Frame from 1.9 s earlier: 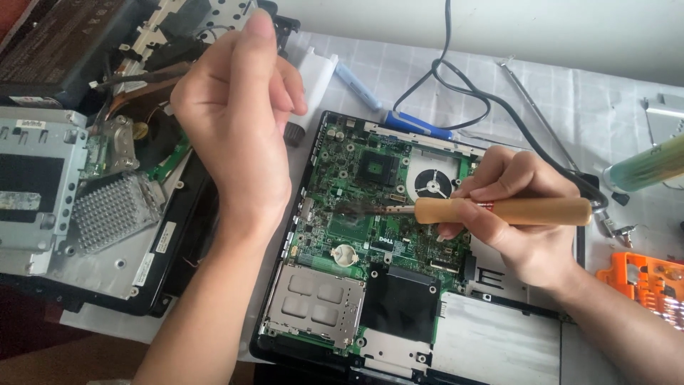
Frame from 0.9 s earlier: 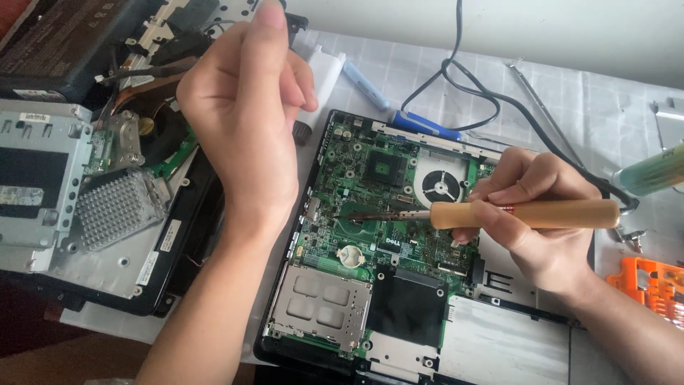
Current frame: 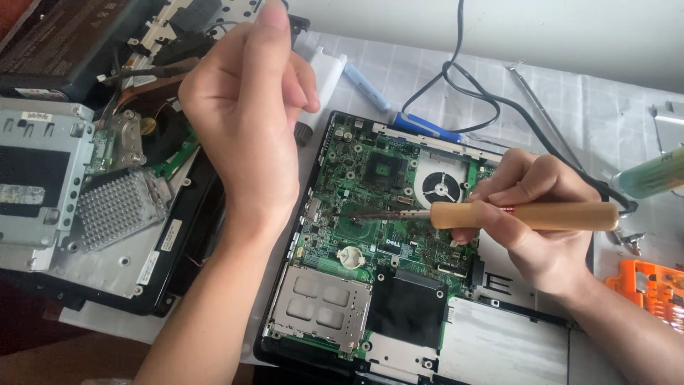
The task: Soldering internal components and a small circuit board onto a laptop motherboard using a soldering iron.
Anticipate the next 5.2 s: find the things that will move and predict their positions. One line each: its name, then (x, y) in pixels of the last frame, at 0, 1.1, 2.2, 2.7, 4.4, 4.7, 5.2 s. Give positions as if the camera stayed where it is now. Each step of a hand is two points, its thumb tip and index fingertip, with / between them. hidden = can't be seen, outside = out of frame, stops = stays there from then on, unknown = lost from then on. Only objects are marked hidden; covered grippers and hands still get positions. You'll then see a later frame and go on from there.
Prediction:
wooden-handled soldering iron: (487, 216) (484, 218) (487, 222) (488, 223) (489, 223) (498, 224) (498, 230)
left hand: (275, 22)/(293, 106) (282, 31)/(300, 120) (266, 26)/(288, 118) (265, 22)/(289, 120) (271, 33)/(294, 121) (364, 188)/(360, 251) unknown
right hand: (486, 212)/(511, 211) (481, 216)/(504, 214) (486, 221)/(503, 217) (488, 219)/(507, 218) (488, 221)/(507, 219) (496, 223)/(518, 221) (490, 225)/(521, 226)

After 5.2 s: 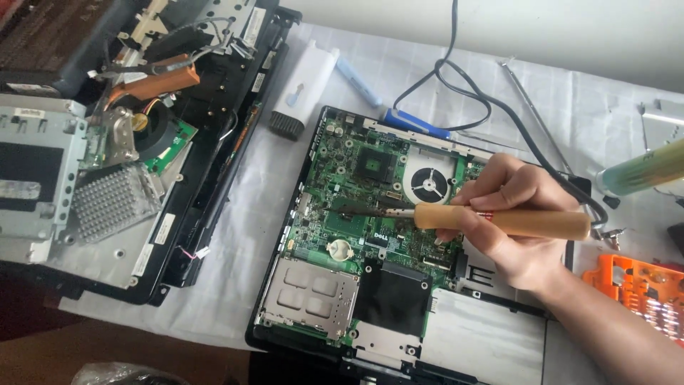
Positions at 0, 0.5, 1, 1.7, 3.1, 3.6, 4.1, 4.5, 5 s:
wooden-handled soldering iron: (468, 218) (471, 216) (463, 212) (461, 216) (465, 225) (468, 231) (530, 196) (580, 209) (566, 230)
right hand: (460, 213)/(490, 215) (466, 211)/(495, 211) (461, 212)/(479, 208) (459, 217)/(480, 212) (459, 220)/(483, 221) (465, 227)/(486, 223) (540, 177)/(569, 184) (589, 192)/(619, 205) (580, 219)/(601, 223)

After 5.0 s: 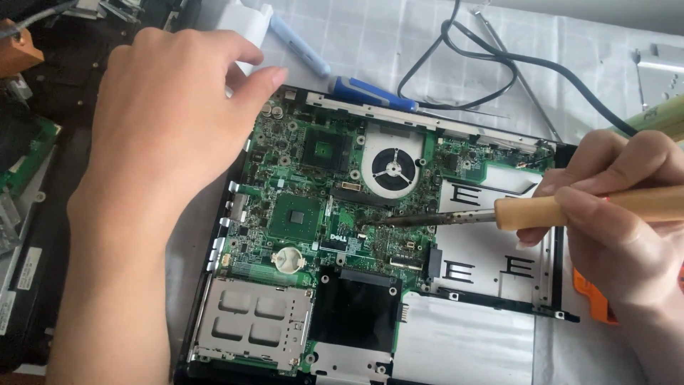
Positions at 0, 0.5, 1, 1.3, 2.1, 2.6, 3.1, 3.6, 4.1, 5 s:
wooden-handled soldering iron: (556, 211) (562, 215) (563, 210) (566, 209) (563, 208) (568, 207) (580, 198) (599, 196) (590, 200) (593, 173)
left hand: (281, 70)/(257, 65) (284, 70)/(255, 61) (278, 70)/(255, 64) (282, 69)/(256, 62) (282, 70)/(255, 62) (281, 72)/(258, 66) (263, 19)/(256, 44) outside/(249, 61) outside/(247, 61) (227, 121)/(224, 77)
right hand: (572, 196)/(598, 199) (582, 194)/(607, 197) (569, 190)/(602, 198) (575, 187)/(610, 194) (573, 192)/(598, 195) (577, 193)/(608, 199) (590, 179)/(626, 190) (615, 172)/(648, 190) (604, 181)/(631, 192) (617, 149)/(642, 171)

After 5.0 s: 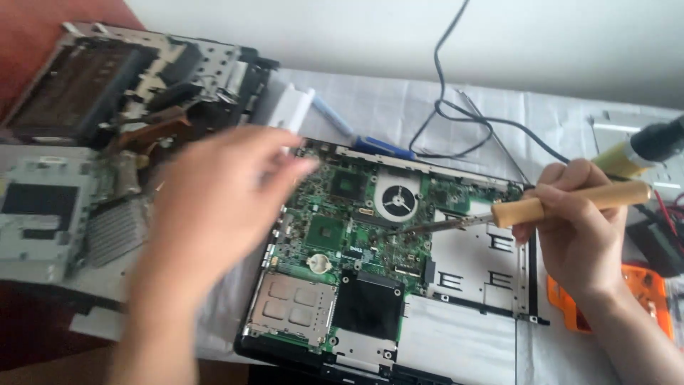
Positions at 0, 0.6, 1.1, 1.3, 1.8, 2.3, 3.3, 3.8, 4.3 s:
wooden-handled soldering iron: (531, 209) (523, 205) (524, 203) (523, 205) (519, 208) (542, 196) (521, 194) stops
small green circuit board: (174, 181) (174, 181) (174, 185) (174, 187) (191, 180) (406, 292) (471, 264) (474, 268) (475, 274)
left hand: (304, 166)/(302, 144) (119, 220)/(129, 196) (155, 192)/(170, 170) (151, 193)/(183, 157) (178, 190)/(188, 160) (416, 278)/(441, 277) (442, 278)/(466, 281) (453, 271)/(466, 281) (454, 268)/(472, 275)
right hand: (543, 193)/(560, 207) (541, 187)/(545, 202) (542, 186)/(547, 202) (537, 189)/(545, 203) (533, 191)/(544, 206) (559, 187)/(565, 190) (537, 190)/(533, 175) (541, 192)/(536, 174) (543, 193)/(536, 174)

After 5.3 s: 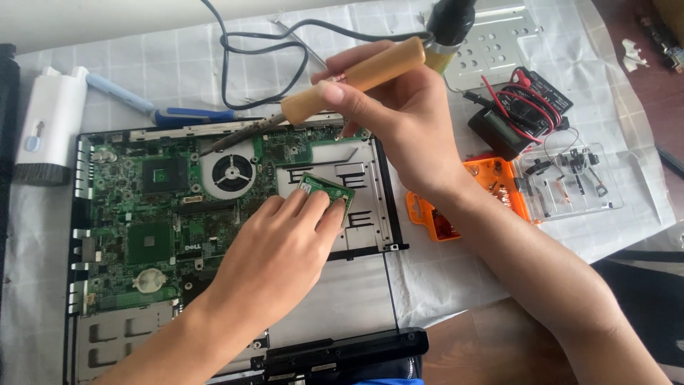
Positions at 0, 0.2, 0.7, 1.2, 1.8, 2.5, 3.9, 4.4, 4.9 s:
wooden-handled soldering iron: (314, 101) (314, 101) (320, 104) (328, 109) (322, 116) (318, 103) (346, 97) (360, 89) (350, 83)
metal tweezers: hidden hidden hidden hidden (289, 3) (371, 256) (357, 174) stops
left hand: (313, 222)/(334, 203) (318, 222)/(334, 203) (253, 97)/(255, 122) (294, 101)/(279, 105) outside (370, 258)/(373, 256) (441, 210)/(448, 215) (467, 175)/(477, 183) (421, 230)/(442, 206)
right hand: (325, 90)/(327, 70) (321, 95)/(324, 73) (328, 95)/(332, 81) (332, 97)/(336, 85) (327, 104)/(332, 94) (324, 96)/(328, 81) (349, 108)/(352, 73) (375, 99)/(376, 62) (369, 94)/(373, 55)

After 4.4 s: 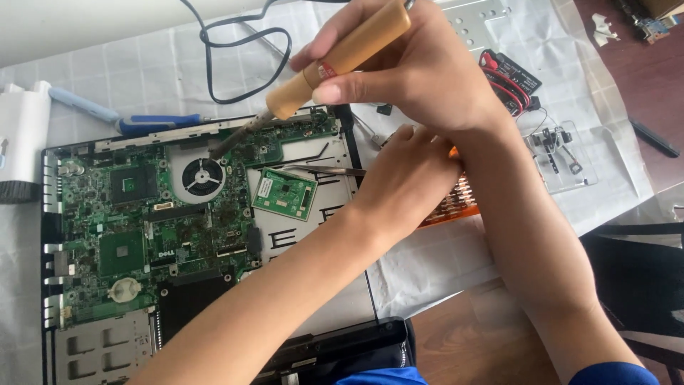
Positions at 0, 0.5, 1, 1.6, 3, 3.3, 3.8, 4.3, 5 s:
wooden-handled soldering iron: (302, 86) (295, 80) (338, 46) (345, 51) (415, 46) (436, 75) (415, 83) stops
metal tweezers: (326, 170) (326, 170) (326, 170) (326, 170) (230, 210) (232, 217) (246, 216) (241, 230) (255, 216)
small amber rosin piece: hidden hidden hidden (300, 204) (285, 205) (285, 205) (287, 196) (286, 194) (291, 192)
left hand: (439, 164)/(449, 171) (392, 222)/(409, 197) (282, 233)/(301, 211) (296, 212)/(300, 187) (233, 223)/(243, 213) (242, 225)/(254, 216) (251, 225)/(261, 211) (260, 235)/(270, 219) (269, 228)/(278, 207)
right hand: (318, 95)/(317, 57) (314, 90)/(314, 50) (351, 56)/(361, 20) (355, 60)/(369, 24) (437, 32)/(442, 18) (453, 53)/(467, 38) (425, 64)/(443, 50) (424, 69)/(438, 50) (423, 68)/(436, 52)

